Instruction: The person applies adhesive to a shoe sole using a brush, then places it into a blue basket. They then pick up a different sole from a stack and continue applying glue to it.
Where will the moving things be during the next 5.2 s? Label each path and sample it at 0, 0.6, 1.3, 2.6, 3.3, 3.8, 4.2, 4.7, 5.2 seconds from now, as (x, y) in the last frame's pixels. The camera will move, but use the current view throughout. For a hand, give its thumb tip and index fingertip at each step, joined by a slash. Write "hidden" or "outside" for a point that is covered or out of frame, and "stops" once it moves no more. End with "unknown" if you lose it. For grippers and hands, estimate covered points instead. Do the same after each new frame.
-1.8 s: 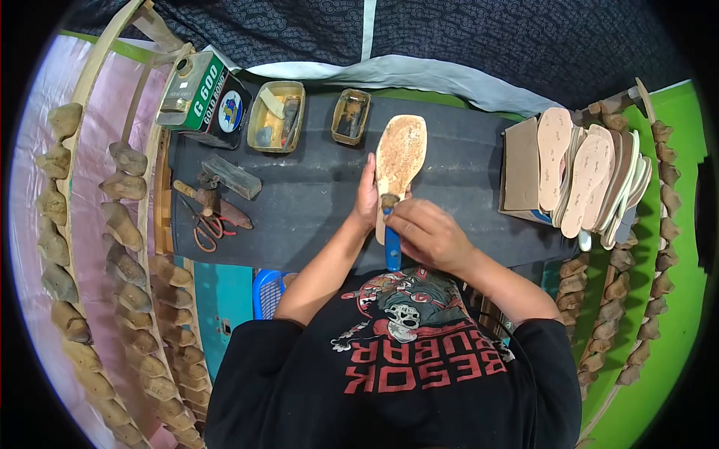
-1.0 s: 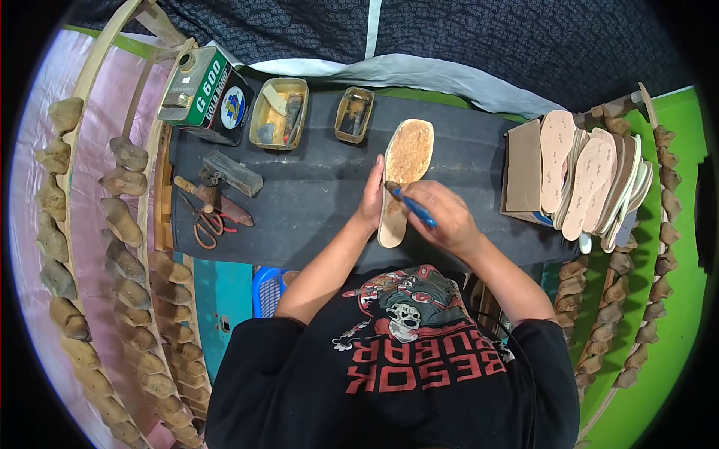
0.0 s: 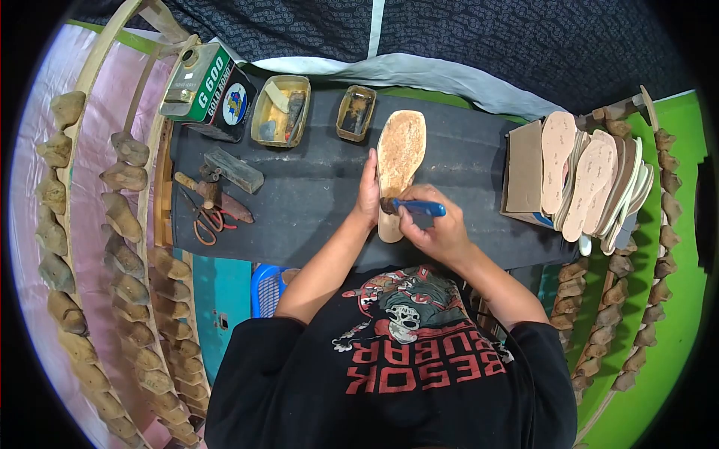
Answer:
glue-coated tan shoe sole: (397, 173) (392, 171) (393, 171) (363, 196) (382, 183) (389, 178) (391, 170) (389, 166) (384, 165)
blue-handled glue brush: (413, 208) (404, 222) (413, 200) (379, 101) (420, 186) (426, 200) (410, 249) (413, 241) (407, 253)
left hand: (367, 151)/(406, 151) (365, 149)/(402, 150) (366, 150)/(401, 147) (337, 178)/(363, 173) (351, 164)/(381, 159) (357, 161)/(390, 161) (357, 153)/(393, 153) (355, 146)/(395, 147) (354, 144)/(391, 141)
right hand: (404, 210)/(410, 197) (396, 227)/(394, 212) (404, 206)/(407, 194) (370, 106)/(376, 106) (415, 188)/(416, 183) (420, 205)/(423, 195) (407, 254)/(402, 235) (410, 248)/(406, 229) (410, 259)/(398, 237)

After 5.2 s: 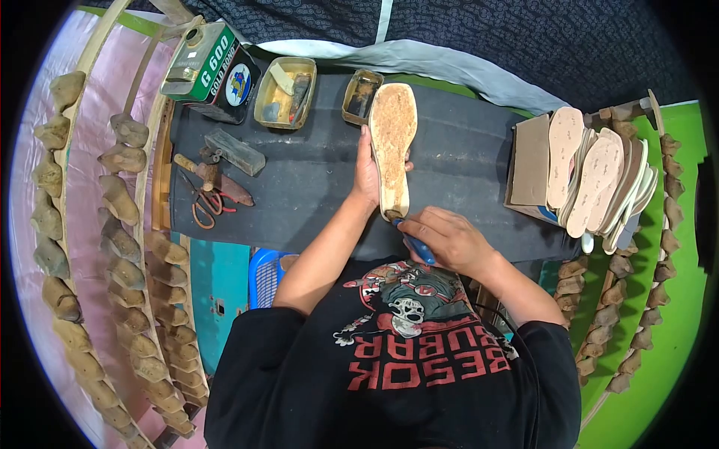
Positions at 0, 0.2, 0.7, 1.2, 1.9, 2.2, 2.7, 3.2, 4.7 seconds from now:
glue-coated tan shoe sole: (391, 149) (393, 148) (394, 144) (392, 144) (389, 144) (382, 139) (389, 145) (390, 142) (409, 140)
blue-handled glue brush: (413, 239) (423, 213) (425, 210) (427, 211) (418, 203) (433, 204) (433, 200) (431, 205) (438, 182)
left hand: (360, 126)/(399, 125) (360, 125)/(401, 123) (360, 123)/(400, 121) (360, 124)/(399, 121) (355, 126)/(394, 122) (347, 122)/(386, 116) (357, 125)/(392, 121) (356, 123)/(395, 121) (377, 116)/(416, 122)
right hand: (416, 246)/(405, 222) (417, 226)/(414, 203) (422, 217)/(421, 199) (419, 215)/(420, 201) (410, 209)/(413, 195) (425, 208)/(429, 196) (425, 207)/(429, 193) (424, 209)/(429, 198) (428, 191)/(433, 173)

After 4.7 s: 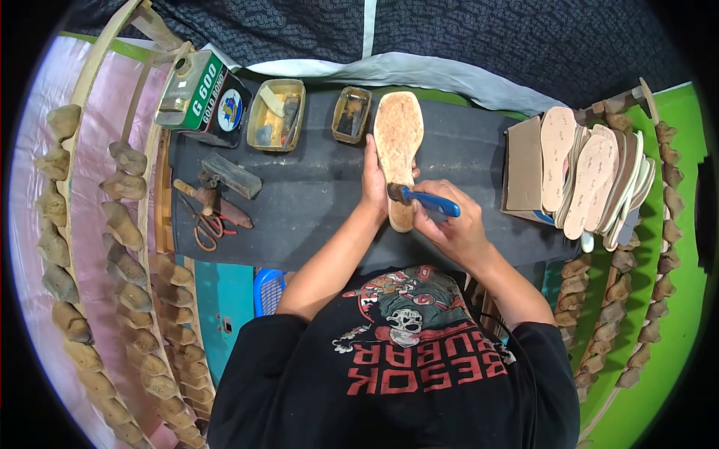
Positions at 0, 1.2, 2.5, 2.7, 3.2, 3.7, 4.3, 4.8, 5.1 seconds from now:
glue-coated tan shoe sole: (398, 157) (421, 157) (404, 166) (386, 184) (348, 203) (353, 199) (377, 185) (407, 204) (386, 249)
blue-handled glue brush: (425, 200) (457, 200) (480, 179) (451, 152) (396, 131) (374, 117) (367, 117) stops
left hand: (364, 136)/(404, 139) (391, 129)/(430, 138) (373, 151)/(408, 151) (352, 169)/(388, 164) (316, 193)/(348, 183) (327, 189)/(354, 180) (349, 179)/(376, 174) (387, 209)/(396, 195) (372, 265)/(369, 247)
right hand: (416, 209)/(419, 192) (446, 207)/(451, 197) (473, 181)/(469, 176) (453, 153)/(442, 151) (402, 127)/(391, 127) (374, 114)/(369, 120) (407, 159)/(395, 152) (429, 187)/(409, 185) (395, 230)/(378, 232)

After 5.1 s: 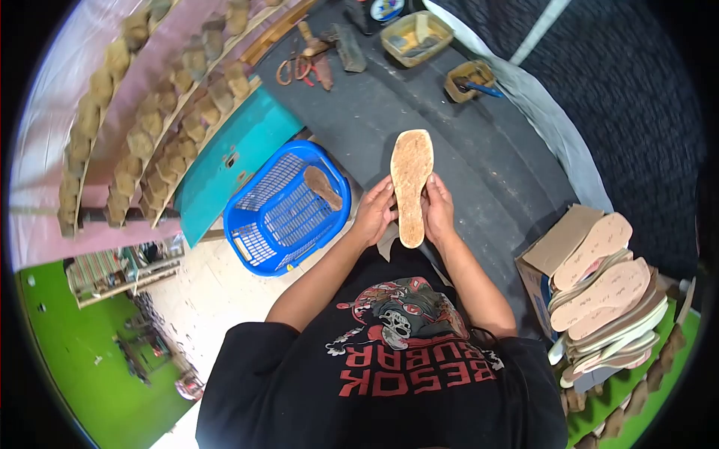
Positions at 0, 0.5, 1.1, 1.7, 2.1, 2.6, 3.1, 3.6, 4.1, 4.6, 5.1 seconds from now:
glue-coated tan shoe sole: (410, 185) (304, 211) (304, 209) (319, 186) (319, 184) (315, 185) (315, 185) (315, 185) (315, 185) hidden hidden
left hand: (389, 184)/(399, 173) (295, 221)/(298, 210) (297, 216)/(299, 212) (311, 189)/(313, 188) (308, 180)/(315, 185) (302, 195)/(309, 195) (298, 221)/(308, 220) (350, 183)/(357, 187) (434, 203)/(437, 205) (533, 238)/(540, 231) (576, 263)/(586, 250)
right hand: (431, 175)/(417, 167) (325, 206)/(316, 209) (324, 217)/(318, 217) (336, 192)/(335, 194) (337, 187)/(341, 194) (325, 192)/(324, 197) (324, 204)/(324, 208) (366, 184)/(359, 185) (453, 211)/(448, 209) (558, 271)/(571, 267) (570, 282)/(586, 274)

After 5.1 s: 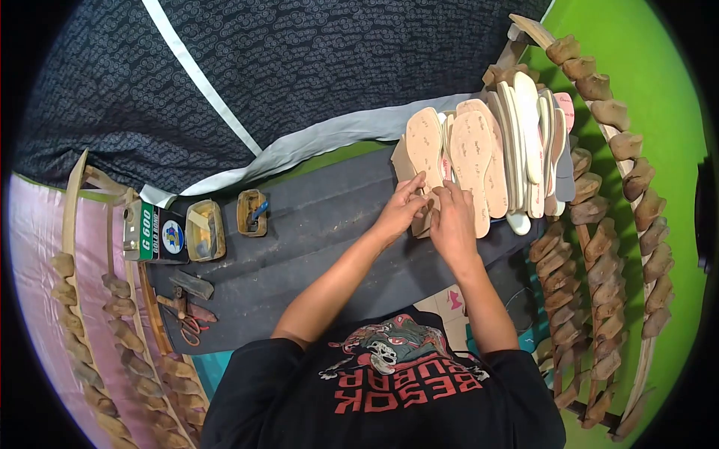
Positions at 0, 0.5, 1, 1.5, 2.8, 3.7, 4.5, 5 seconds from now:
blue-handled glue brush: (258, 212) (258, 212) (258, 212) (258, 212) (256, 208) (261, 205) (328, 209) (334, 211)
beige shoe sole with handwritten marks: (426, 155) (417, 159) (378, 195) (340, 264) (330, 274) (330, 274) (335, 269) (327, 265)
left hand: (426, 197)/(423, 174) (420, 196)/(414, 173) (380, 223)/(366, 199) (344, 288)/(329, 271) (260, 246)/(267, 240) (282, 250)/(289, 246) (344, 264)/(315, 248) (317, 243)/(319, 233)
right hand: (439, 210)/(438, 190) (444, 208)/(435, 186) (391, 228)/(398, 191) (346, 273)/(350, 241) (257, 212)/(263, 203) (261, 200)/(263, 199) (340, 200)/(333, 202) (350, 203)/(340, 205)

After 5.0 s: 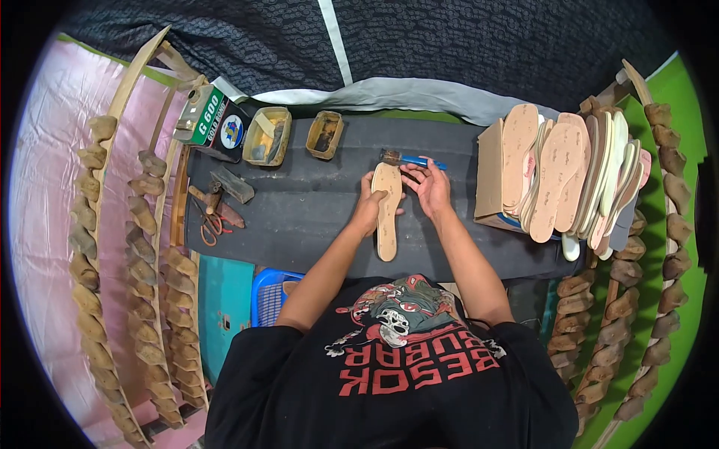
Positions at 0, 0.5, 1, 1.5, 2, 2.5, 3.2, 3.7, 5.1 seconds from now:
blue-handled glue brush: (413, 161) (414, 163) (414, 168) (426, 161) (419, 165) (432, 157) (423, 160) (429, 167) (399, 158)
beige shoe sole with handwritten marks: (386, 209) (384, 206) (391, 204) (394, 204) (395, 208) (392, 208) (395, 208) (397, 214) (370, 209)
left hand: (385, 184)/(389, 177) (367, 171)/(397, 173) (376, 166)/(409, 171) (382, 162)/(415, 169) (382, 167)/(411, 174) (377, 168)/(411, 174) (383, 172)/(413, 174) (389, 176)/(419, 180) (357, 175)/(390, 173)
right hand: (431, 159)/(420, 158) (425, 159)/(421, 157) (415, 170)/(418, 165) (421, 163)/(432, 159) (413, 172)/(418, 164) (419, 158)/(425, 155) (416, 164)/(420, 161) (422, 171)/(425, 162) (396, 165)/(397, 159)

